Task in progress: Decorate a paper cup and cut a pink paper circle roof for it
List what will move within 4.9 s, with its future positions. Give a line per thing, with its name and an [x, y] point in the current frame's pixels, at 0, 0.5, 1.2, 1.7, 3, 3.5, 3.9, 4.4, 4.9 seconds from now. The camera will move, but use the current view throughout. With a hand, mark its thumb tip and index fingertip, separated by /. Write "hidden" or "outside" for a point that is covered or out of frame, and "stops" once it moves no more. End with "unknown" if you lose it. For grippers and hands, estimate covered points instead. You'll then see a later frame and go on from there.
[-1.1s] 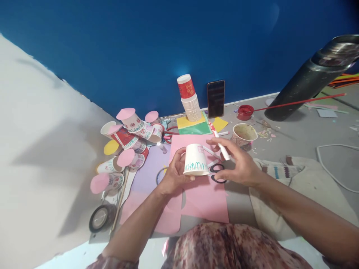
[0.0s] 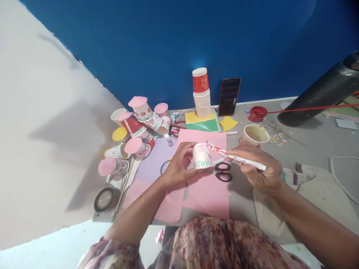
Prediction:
thick white pen with red-stained tip: [237, 158] [239, 167] [238, 168] [238, 168] [236, 170] [240, 161] [241, 165] stops
right hand: [238, 165]/[227, 153] [229, 166]/[227, 171] [230, 166]/[230, 172] [231, 166]/[230, 172] [229, 168]/[230, 173] [235, 159]/[235, 164] [234, 163]/[234, 168] stops

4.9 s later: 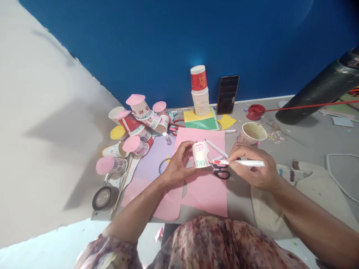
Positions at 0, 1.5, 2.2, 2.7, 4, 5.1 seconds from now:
white paper cup with drawings: [201, 155] [194, 150] [200, 152] [201, 154] [184, 141] [186, 141]
thick white pen with red-stained tip: [237, 163] [289, 125] [290, 120] [266, 126] [259, 127] [259, 127]
left hand: [202, 169]/[196, 145] [192, 166]/[193, 138] [199, 165]/[193, 142] [201, 164]/[195, 143] [189, 151]/[178, 134] [193, 147]/[181, 134]
right hand: [232, 160]/[232, 167] [281, 120]/[277, 124] [281, 115]/[282, 122] [258, 124]/[261, 128] [223, 149]/[222, 153] [222, 148]/[221, 153]

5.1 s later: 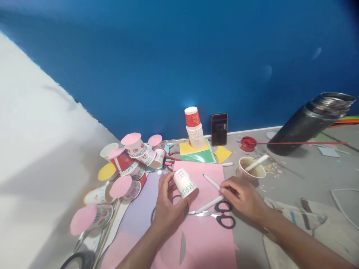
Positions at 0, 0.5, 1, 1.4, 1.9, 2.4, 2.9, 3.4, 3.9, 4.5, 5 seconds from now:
white paper cup with drawings: [185, 183] [184, 183] [186, 183] [187, 183] [185, 180] [189, 184] [191, 189] [198, 197] stops
white marker with green end: [216, 186] [215, 184] [216, 183] [221, 183] [214, 213] [219, 198] [220, 188] [224, 184] [232, 185] [232, 181] [231, 178]
pink paper sheet with circular cutout: [204, 220] [204, 220] [204, 220] [204, 220] [206, 207] [206, 212] stops
left hand: [192, 191]/[178, 173] [192, 191]/[178, 173] [190, 195]/[179, 173] [191, 196]/[179, 174] [191, 191]/[178, 172] [192, 199]/[181, 175] [196, 203]/[185, 178] [196, 212]/[192, 185] [200, 213]/[192, 186] [198, 211]/[192, 185] [198, 209]/[192, 184]
right hand: [223, 188]/[223, 193] [223, 187]/[222, 191] [218, 188]/[221, 187] [222, 191]/[225, 194] [220, 218]/[222, 218] [219, 200]/[218, 203] [220, 190]/[216, 183] [225, 187]/[218, 181] [225, 189]/[219, 178] [228, 193]/[212, 182] [284, 139]/[279, 141]

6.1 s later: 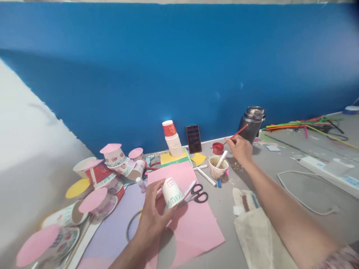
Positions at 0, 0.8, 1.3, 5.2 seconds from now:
white paper cup with drawings: [172, 193] [175, 194] [176, 191] [178, 202]
long red paintbrush: [236, 134] [243, 137] stops
left hand: [173, 201]/[165, 181] [169, 203]/[170, 183] [179, 206]/[180, 183] unknown
right hand: [226, 139]/[229, 143] [231, 139]/[233, 137] [223, 135]/[224, 139] [233, 148]/[238, 158]

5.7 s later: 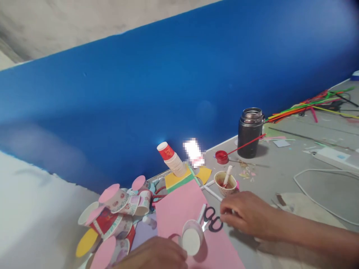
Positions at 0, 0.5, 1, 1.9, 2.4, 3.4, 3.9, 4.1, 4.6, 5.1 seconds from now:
white paper cup with drawings: [192, 238] [192, 236] [190, 227] [204, 215] [208, 217] [203, 211] [202, 209] [199, 207] stops
long red paintbrush: [246, 145] [246, 145] [246, 145] [246, 145] [246, 145] [246, 144] [244, 138] [256, 137] [240, 182] [242, 184]
right hand: [220, 217]/[225, 223] [217, 220]/[220, 228] [214, 221]/[220, 229] [221, 248]/[202, 201] [220, 243]/[206, 208] [244, 145]/[245, 150] [234, 139]/[234, 143] [244, 135]/[243, 143] [230, 187]/[229, 186] [226, 193]/[226, 194]

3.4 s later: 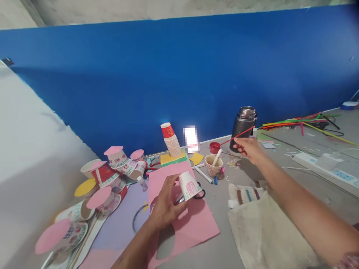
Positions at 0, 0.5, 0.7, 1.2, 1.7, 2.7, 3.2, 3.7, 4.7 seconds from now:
long red paintbrush: [237, 136] [237, 131] [245, 127] [225, 154] [226, 156] [228, 156] stops
right hand: [234, 134]/[235, 140] [228, 129]/[227, 133] [236, 121]/[234, 130] [216, 151]/[216, 156] [212, 157]/[212, 162] stops

